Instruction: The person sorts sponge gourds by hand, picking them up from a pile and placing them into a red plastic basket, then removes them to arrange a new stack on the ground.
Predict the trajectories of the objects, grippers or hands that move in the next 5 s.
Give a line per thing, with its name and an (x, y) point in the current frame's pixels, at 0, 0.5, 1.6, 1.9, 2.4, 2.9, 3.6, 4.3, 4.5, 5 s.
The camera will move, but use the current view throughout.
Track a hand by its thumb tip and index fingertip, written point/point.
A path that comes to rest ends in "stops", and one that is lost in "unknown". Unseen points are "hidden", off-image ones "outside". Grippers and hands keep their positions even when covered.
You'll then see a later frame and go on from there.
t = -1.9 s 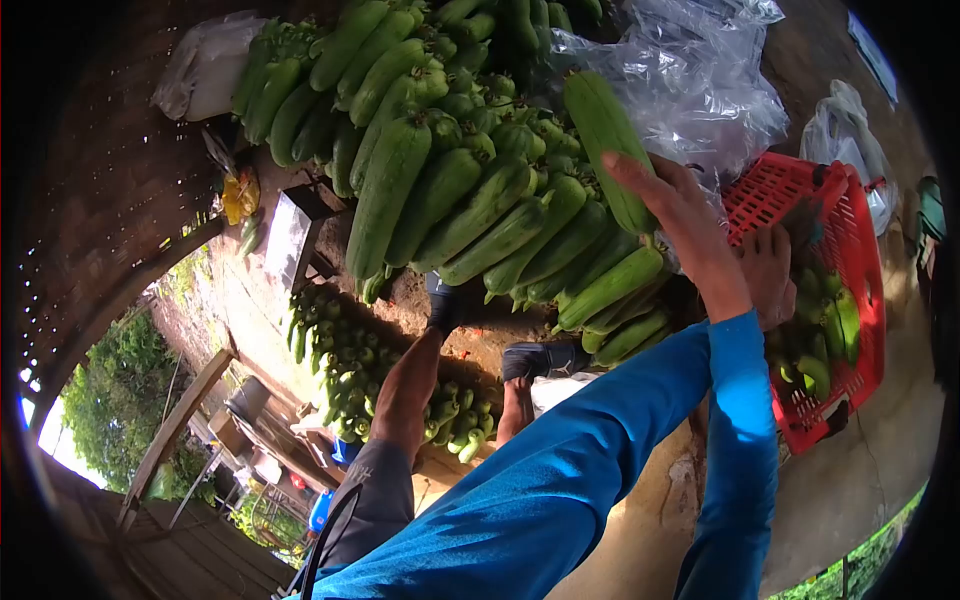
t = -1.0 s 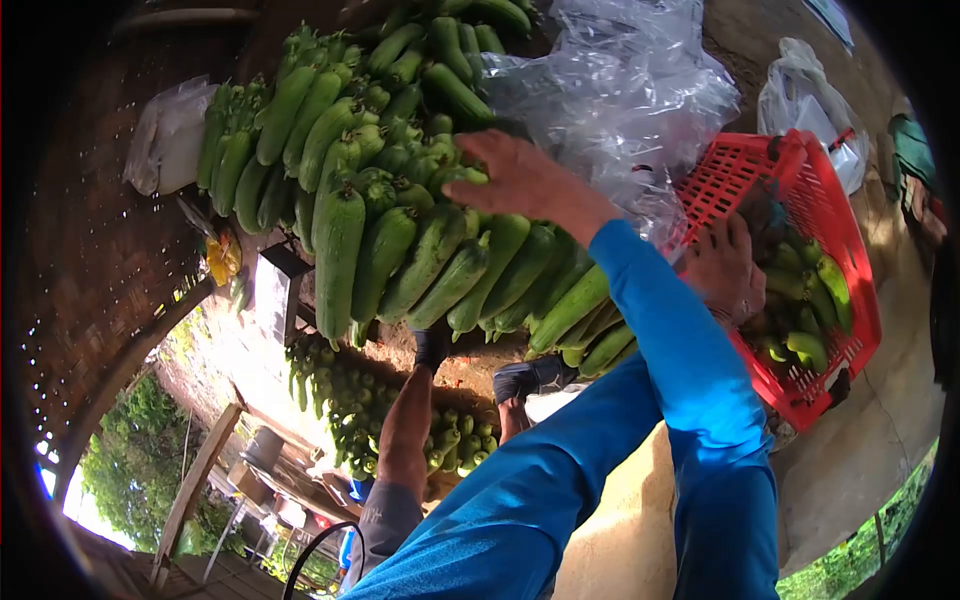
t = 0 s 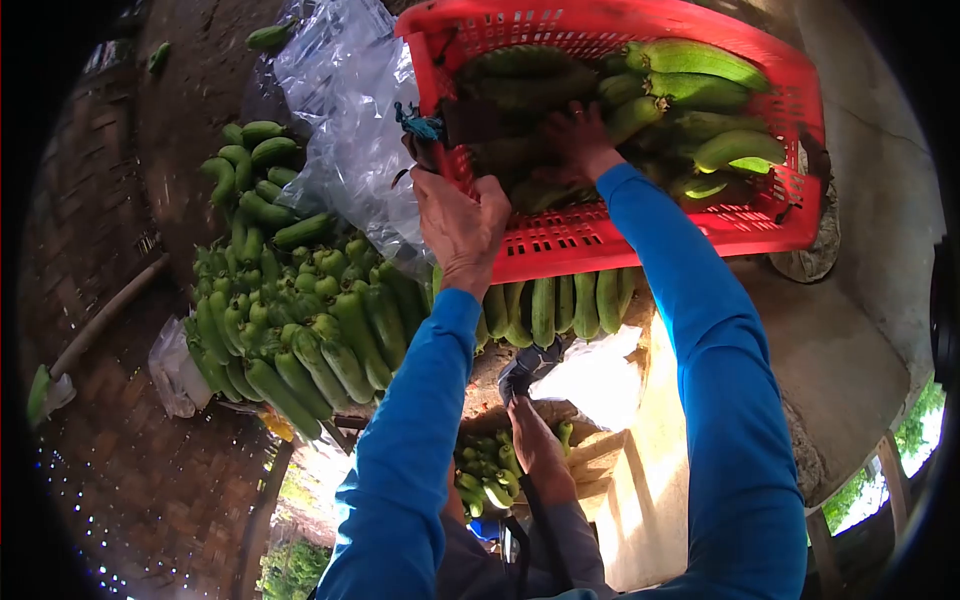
bunch of green sponge gourds: hidden hidden hidden hidden hidden (640, 93) (414, 505) (358, 438) (360, 427) (364, 415)
left hand: (479, 177)/(432, 164) (481, 176)/(423, 162) (483, 177)/(435, 166) (483, 177)/(436, 167) (484, 179)/(433, 167) (466, 149)/(442, 168) (355, 476)/(364, 450) (388, 412)/(375, 406) (394, 407)/(376, 399) (394, 407)/(374, 396)
right hand: (540, 172)/(545, 119) (551, 172)/(559, 133) (547, 135)/(528, 74) (549, 134)/(526, 73) (542, 141)/(516, 90) (648, 72)/(633, 52) (430, 511)/(431, 465) (350, 446)/(363, 432) (349, 430)/(365, 422) (351, 415)/(366, 406)

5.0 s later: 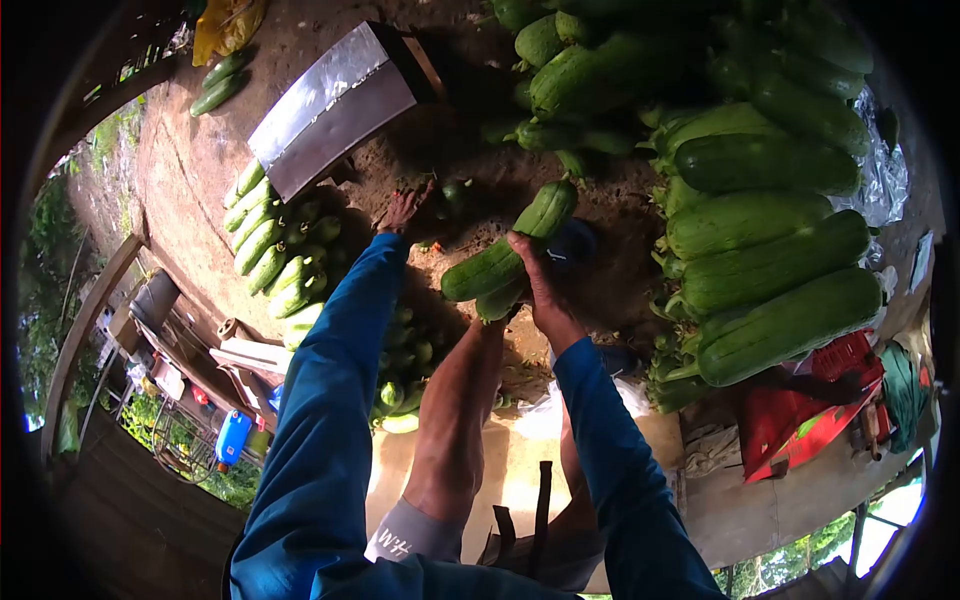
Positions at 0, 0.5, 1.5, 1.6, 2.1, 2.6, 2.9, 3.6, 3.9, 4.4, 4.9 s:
bunch of green sponge gourds: (513, 252) (541, 228) hidden hidden hidden hidden hidden hidden hidden hidden hidden
small dark green sponge gourd: (454, 195) (558, 172) hidden hidden hidden hidden hidden hidden hidden hidden hidden
thick green sponge gourd: hidden hidden hidden hidden hidden hidden hidden hidden hidden (800, 377) (810, 442)
left hand: (440, 227)/(427, 177) (538, 206)/(537, 130) (578, 365)/(577, 354) (610, 398)/(610, 391) (797, 467)/(802, 461) (791, 429)/(792, 414) (791, 429)/(792, 414) (790, 384)/(786, 364) (795, 344)/(808, 319) (797, 390)/(802, 360) (812, 447)/(806, 437)
right hand: (515, 237)/(507, 234) (549, 228)/(551, 198) (602, 313)/(575, 310) (619, 355)/(594, 344) (753, 473)/(761, 470) (794, 409)/(812, 404) (777, 409)/(789, 404) (791, 446)/(783, 446) stops

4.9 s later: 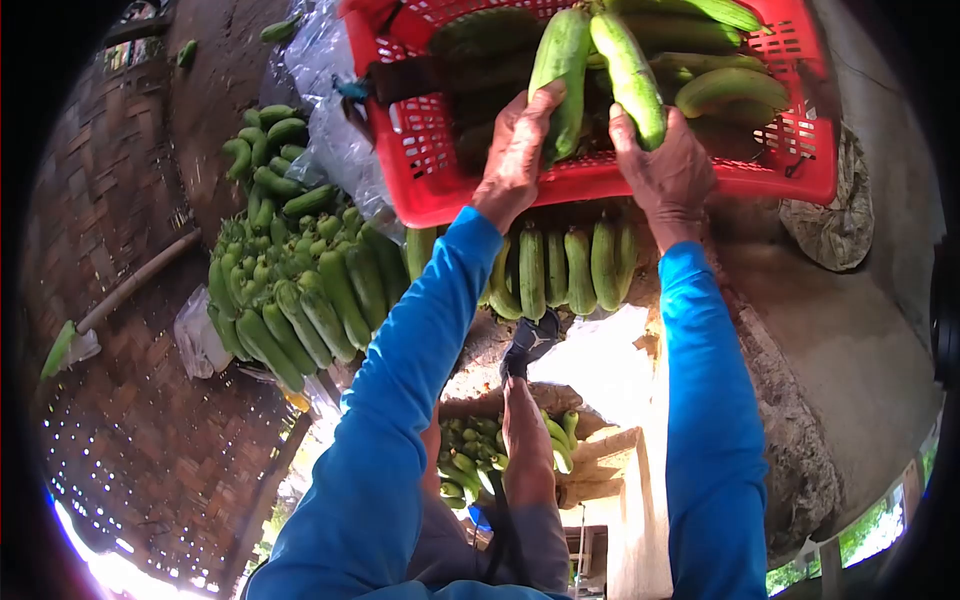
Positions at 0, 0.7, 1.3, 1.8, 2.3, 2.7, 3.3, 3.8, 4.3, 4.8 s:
slender green sponge gourd: (629, 78) (391, 286) (223, 322) (233, 300) (234, 296) (234, 296) (234, 296) hidden hidden hidden
thick green sponge gourd: (559, 78) (276, 390) (206, 349) (210, 295) (210, 294) (214, 282) hidden hidden hidden hidden
left hand: (551, 79)/(568, 85) (272, 420)/(288, 386) (204, 362)/(213, 350) (217, 310)/(210, 299) (216, 309)/(206, 296) (218, 298)/(205, 287) (198, 300)/(200, 291) (415, 138)/(393, 134) (407, 136)/(385, 137) (404, 134)/(386, 130)
right hand: (609, 111)/(659, 121) (377, 339)/(396, 309) (211, 350)/(227, 336) (220, 330)/(240, 313) (228, 332)/(248, 308) (258, 392)/(266, 385) (328, 415)/(335, 409) (392, 297)/(394, 281) (490, 51)/(502, 9) (508, 66)/(516, 54)

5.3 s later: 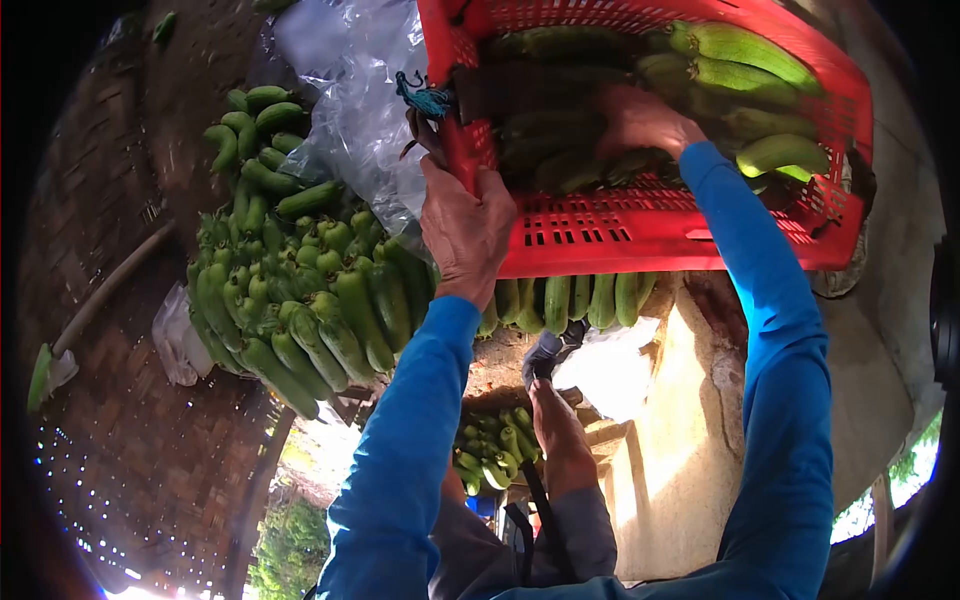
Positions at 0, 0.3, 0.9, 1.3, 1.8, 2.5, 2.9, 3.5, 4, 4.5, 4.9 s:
straight pale green sponge gourd: hidden hidden hidden hidden hidden (609, 119) (551, 277) (293, 442) (189, 304) (190, 320) (190, 320)
curved green sponge gourd: hidden hidden hidden hidden hidden (613, 72) (620, 284) (275, 446) (237, 417) (221, 400) (213, 392)
left hand: (485, 169)/(447, 146) (484, 164)/(450, 146) (480, 168)/(443, 145) (480, 167)/(451, 154) (481, 170)/(454, 162) (483, 171)/(450, 161) (477, 171)/(449, 159) (260, 436)/(277, 415) (192, 315)/(183, 300) (206, 417)/(220, 386) (201, 394)/(210, 383)
right hand: (600, 146)/(595, 108) (600, 83)/(586, 43) (579, 98)/(574, 56) (588, 96)/(580, 53) (576, 56)/(565, 53) (618, 57)/(595, 72) (687, 346)/(592, 311) (280, 483)/(291, 441) (238, 442)/(258, 423) (237, 430)/(240, 402) (257, 451)/(255, 433)

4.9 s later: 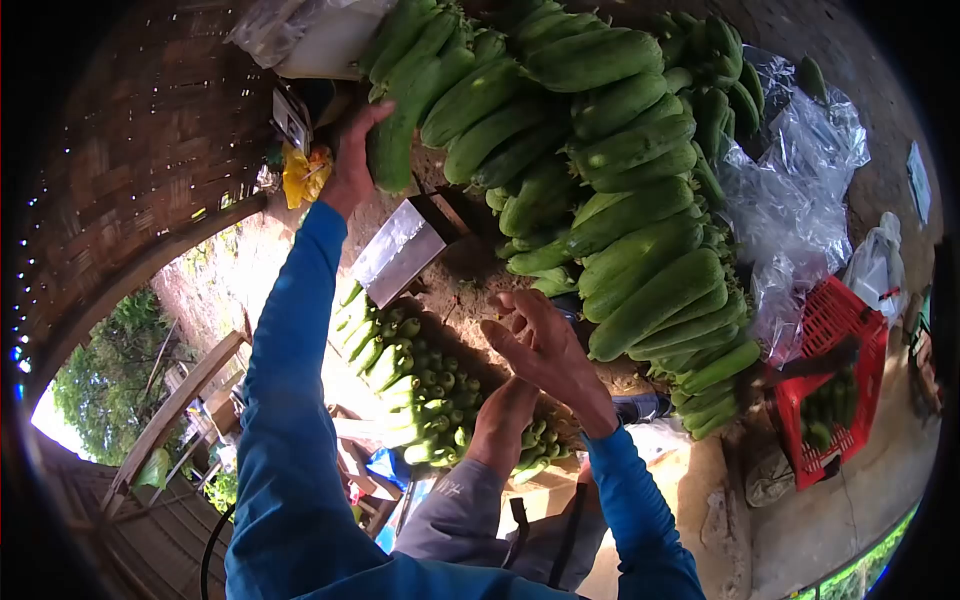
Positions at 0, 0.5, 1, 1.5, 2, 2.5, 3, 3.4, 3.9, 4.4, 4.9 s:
straight pale green sponge gourd: (594, 60) (594, 60) (632, 84) (614, 83) stops
curved green sponge gourd: (401, 123) (451, 62) hidden hidden hidden hidden hidden hidden hidden hidden hidden
large tapered green sponge gourd: hidden hidden hidden hidden hidden hidden hidden hidden hidden (826, 365) (838, 473)
left hand: (383, 100)/(405, 106) (457, 36)/(455, 32) (637, 107)/(624, 48) (775, 325)/(787, 321) (812, 415)/(813, 403) (811, 402)/(811, 395) (811, 401)/(812, 395) (811, 401)/(813, 393) (811, 400)/(812, 393) (812, 401)/(812, 394) (815, 408)/(814, 399)
right hand: (484, 331)/(497, 295) (503, 376)/(506, 355) (519, 403)/(520, 377) (577, 447)/(580, 434) (779, 459)/(784, 454) (786, 376)/(805, 356) (809, 359)/(821, 341) (799, 354)/(809, 333) (799, 355)/(808, 337) (827, 374)/(829, 357) (846, 479)/(850, 462)

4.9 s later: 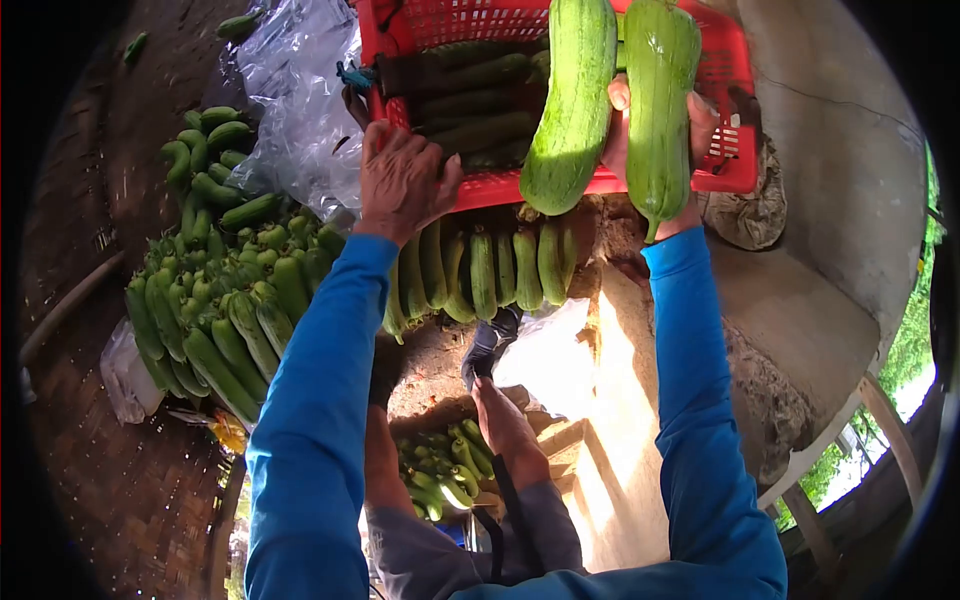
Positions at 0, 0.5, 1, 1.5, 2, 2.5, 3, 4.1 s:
large tapered green sponge gourd: (660, 112) (411, 361) (222, 459) (165, 414) (158, 362) hidden hidden hidden
long thick green sponge gourd: (573, 105) (369, 358) (227, 444) (230, 465) (232, 454) (233, 456) (273, 490) (511, 489)
left hand: (454, 160)/(432, 162) (288, 368)/(301, 334) (214, 479)/(227, 437) (163, 412)/(168, 405) (159, 365)/(151, 359) (231, 474)/(237, 450) (263, 494)/(278, 483) (497, 491)/(504, 483)
right hand: (698, 90)/(638, 70) (408, 365)/(396, 348) (220, 448)/(237, 442) (221, 469)/(247, 475) (229, 433)/(241, 463) (233, 462)/(247, 468) (295, 457)/(310, 444) (406, 384)/(426, 378)

